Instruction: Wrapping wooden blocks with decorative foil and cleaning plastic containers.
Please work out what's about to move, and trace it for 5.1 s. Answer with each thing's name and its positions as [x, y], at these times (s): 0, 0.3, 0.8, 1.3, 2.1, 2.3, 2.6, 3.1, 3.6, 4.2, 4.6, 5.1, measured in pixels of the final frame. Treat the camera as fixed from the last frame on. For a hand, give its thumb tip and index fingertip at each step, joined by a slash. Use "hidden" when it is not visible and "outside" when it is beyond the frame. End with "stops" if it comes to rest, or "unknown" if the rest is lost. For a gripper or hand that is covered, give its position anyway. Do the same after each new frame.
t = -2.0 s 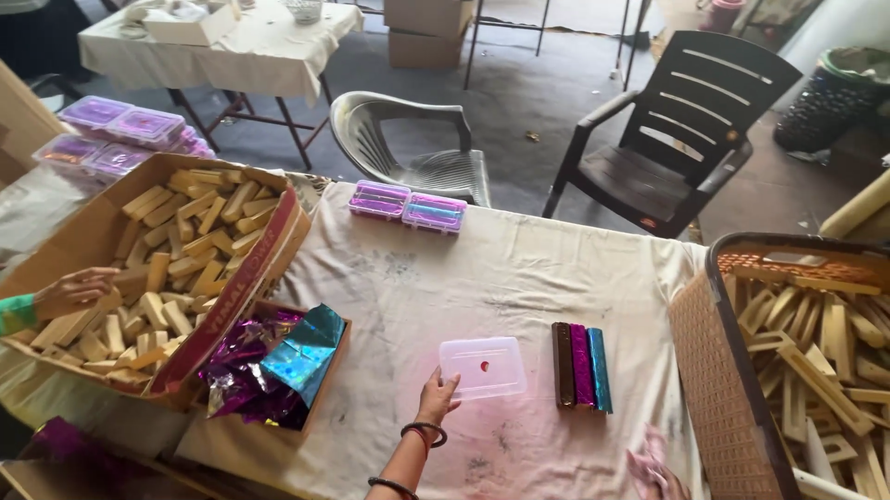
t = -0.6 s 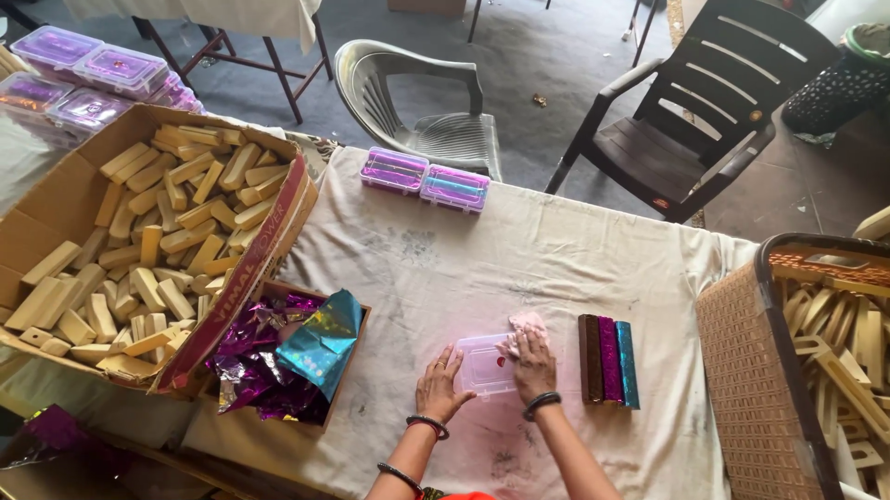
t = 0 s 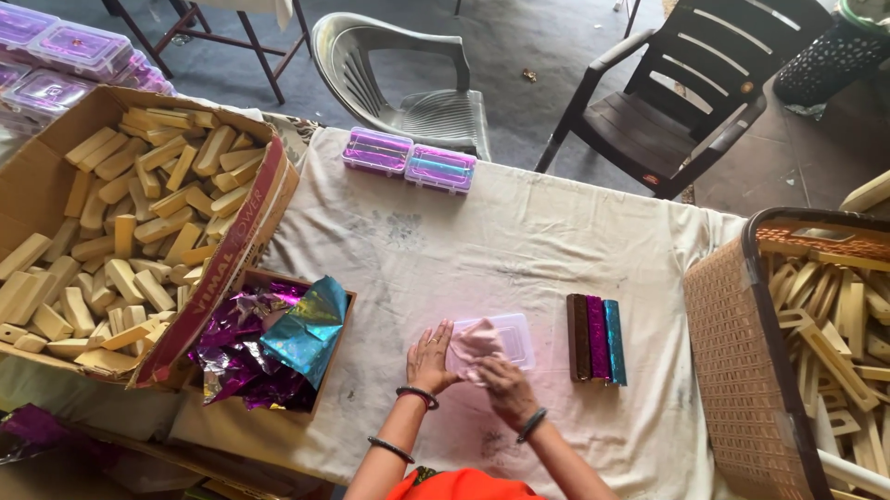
clear plastic hinged container: [495, 344] [483, 346] [480, 344] [496, 343] [485, 343] [491, 344] [491, 342] [492, 342] [507, 368] [490, 371] [466, 337] [492, 357]
pink cleaning cloth: [477, 343] [517, 315] [511, 306] [481, 342] [521, 307] [533, 338] [518, 393] [573, 432] [594, 441] [594, 441] [600, 449] [570, 430]
left hand: [463, 379]/[450, 321] [466, 381]/[450, 321] [465, 379]/[448, 319] [462, 375]/[451, 318] [466, 380]/[450, 319] [466, 380]/[449, 318] [467, 381]/[450, 318] [472, 385]/[473, 320] [494, 390]/[482, 357] [442, 340]/[462, 340] [419, 320]/[439, 313] [436, 323]/[466, 320]
right hand: [483, 374]/[476, 364] [495, 338]/[503, 320] [489, 327]/[503, 302] [473, 374]/[471, 358] [513, 321]/[521, 310] [524, 342]/[536, 333] [518, 391]/[525, 384] [574, 428]/[592, 410] [531, 364]/[541, 351] [544, 377]/[528, 354] [554, 403]/[559, 390] [571, 431]/[576, 413]

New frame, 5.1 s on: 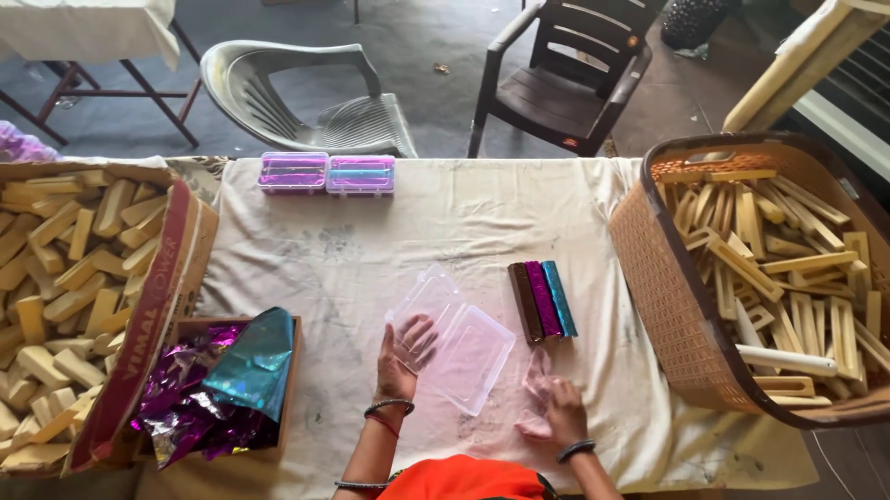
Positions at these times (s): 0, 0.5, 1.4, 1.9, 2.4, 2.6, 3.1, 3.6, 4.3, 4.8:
clear plastic hinged container: [448, 343] [486, 349] [478, 348] [463, 344] [476, 336] [465, 338] [455, 340] [457, 334] [440, 327] [430, 351]
pink cleaning cloth: [538, 393] [443, 351] [437, 351] [463, 353] [460, 306] [429, 341] [473, 319] [435, 353] [466, 367] [456, 343]
left hand: [386, 324]/[418, 315] [423, 341]/[449, 327] [420, 341]/[447, 334] [409, 336]/[440, 318] [415, 330]/[447, 312] [400, 332]/[436, 316] [418, 336]/[443, 315] [400, 330]/[423, 308] [413, 322]/[425, 309] [413, 364]/[420, 356]
right hand: [542, 395]/[543, 376] [438, 337]/[438, 335] [437, 353]/[435, 332] [461, 347]/[456, 337] [449, 312]/[456, 292] [421, 372]/[412, 348] [470, 310]/[469, 304] [430, 384]/[423, 372] [470, 341]/[475, 314] [452, 369]/[456, 340]

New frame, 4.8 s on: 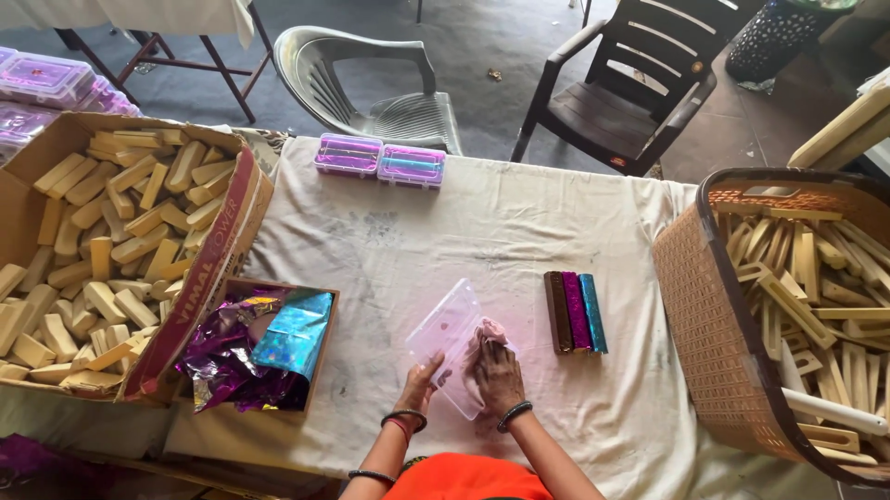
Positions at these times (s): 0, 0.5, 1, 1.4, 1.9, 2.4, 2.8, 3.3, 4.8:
clear plastic hinged container: [458, 346] [460, 318] [455, 312] [457, 310] [463, 310] [467, 315] [467, 320] [432, 320] [438, 320]
pink cleaning cloth: [487, 340] [463, 385] [474, 345] [458, 373] [451, 394] [477, 356] [466, 372] [474, 399] [487, 329]
left hand: [440, 355]/[446, 350] [442, 326]/[458, 335] [434, 323]/[457, 326] [422, 320]/[454, 327] [435, 311]/[456, 325] [446, 319]/[460, 330] [441, 325]/[460, 335] [387, 317]/[418, 327] [396, 325]/[428, 335]
right hand: [477, 366]/[485, 339] [454, 369]/[450, 345] [469, 348]/[478, 334] [470, 351]/[467, 336] [445, 378]/[441, 362] [474, 355]/[482, 336] [466, 371]/[475, 359] [478, 370]/[471, 373] [463, 342]/[480, 309]

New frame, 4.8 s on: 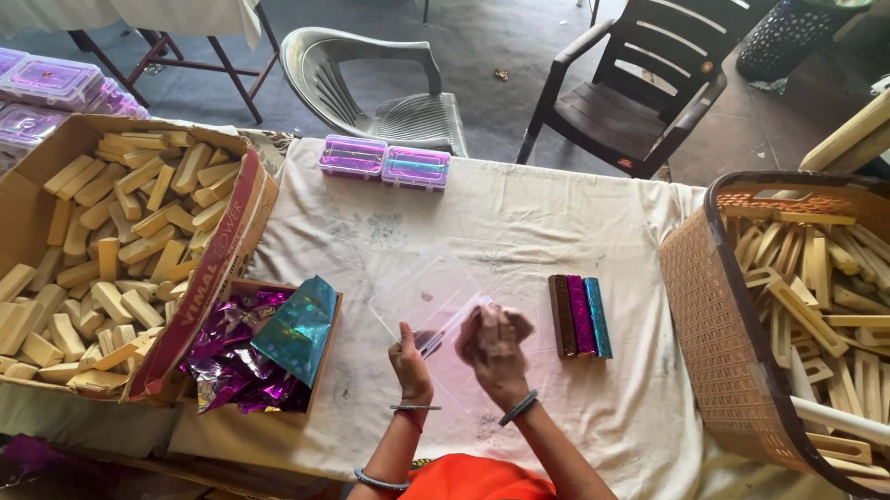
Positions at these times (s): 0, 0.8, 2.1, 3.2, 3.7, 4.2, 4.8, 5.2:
clear plastic hinged container: [442, 319] [461, 313] [441, 315] [475, 341] [462, 325] [483, 328] [479, 319] [465, 320]
pink cleaning cloth: [491, 329] [451, 358] [482, 371] [503, 360] [523, 359] [542, 313] [514, 346] [506, 367]
left hand: [400, 323]/[432, 334] [429, 302]/[447, 323] [392, 323]/[422, 320] [436, 305]/[446, 331] [422, 308]/[436, 328] [468, 349]/[471, 336] [462, 345]/[478, 345] [449, 343]/[467, 338]
right hand: [467, 342]/[485, 309] [444, 391]/[433, 378] [482, 368]/[490, 335] [526, 326]/[506, 317] [518, 356]/[518, 322] [519, 325]/[516, 311] [478, 379]/[467, 362] [519, 365]/[510, 355]

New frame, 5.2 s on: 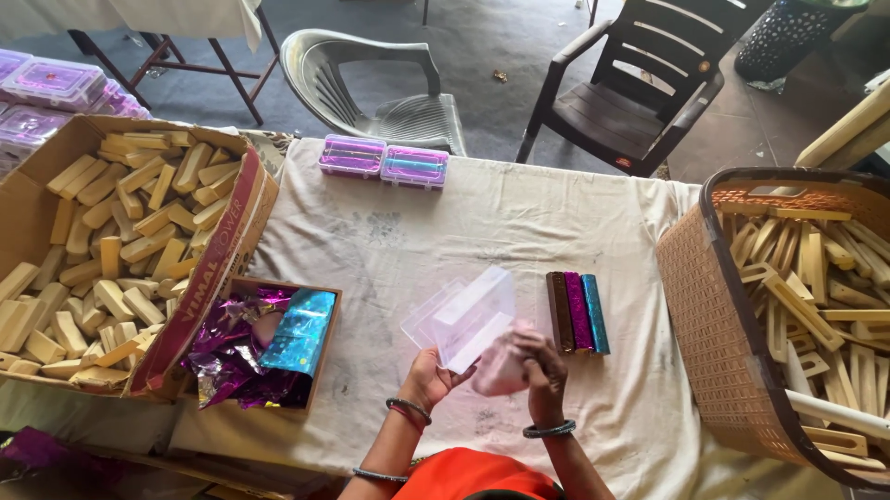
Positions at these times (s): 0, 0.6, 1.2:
pink cleaning cloth: [503, 364] [509, 313] [520, 292]
left hand: [446, 343]/[465, 337] [461, 355]/[469, 354] [464, 355]/[479, 347]
right hand: [516, 362]/[507, 352] [492, 318]/[492, 300] [509, 290]/[513, 285]

